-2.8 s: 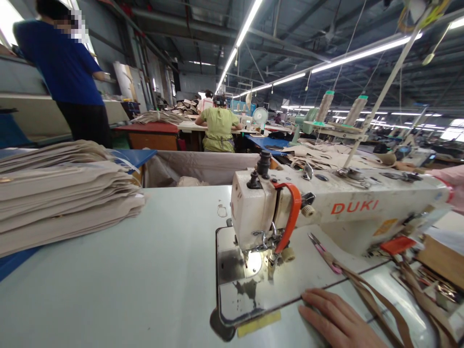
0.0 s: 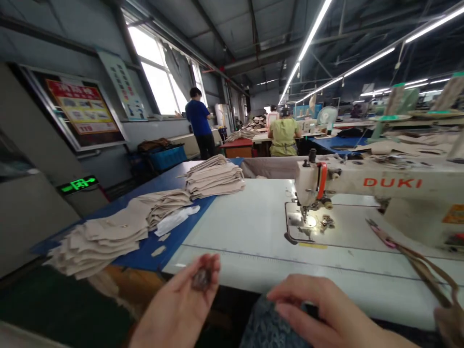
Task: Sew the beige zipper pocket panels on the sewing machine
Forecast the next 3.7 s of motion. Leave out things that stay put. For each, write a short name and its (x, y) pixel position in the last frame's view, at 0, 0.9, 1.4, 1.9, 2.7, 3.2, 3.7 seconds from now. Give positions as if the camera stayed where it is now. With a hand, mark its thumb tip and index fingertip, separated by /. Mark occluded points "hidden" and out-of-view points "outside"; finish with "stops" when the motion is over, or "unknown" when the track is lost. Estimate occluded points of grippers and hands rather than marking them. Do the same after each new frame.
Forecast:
round metal bobbin case: hidden (244, 264) (261, 250) (284, 248) (290, 257) hidden hidden
right hand: (276, 306)/(264, 306) (244, 272)/(243, 266) (260, 257)/(258, 250) (283, 252)/(274, 246) (286, 257)/(279, 255) unknown

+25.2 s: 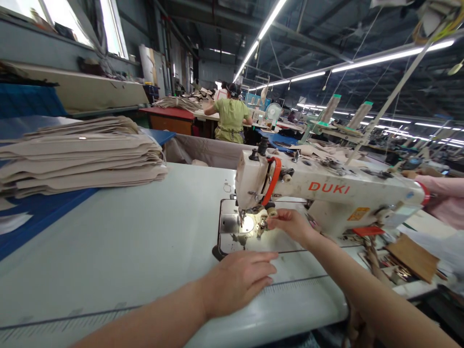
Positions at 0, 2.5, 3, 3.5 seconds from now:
pink thread snips: hidden hidden (261, 255) (311, 226)
left hand: (273, 279)/(276, 278) (270, 282)/(263, 293) (272, 287)/(266, 298) (241, 253)/(237, 234)

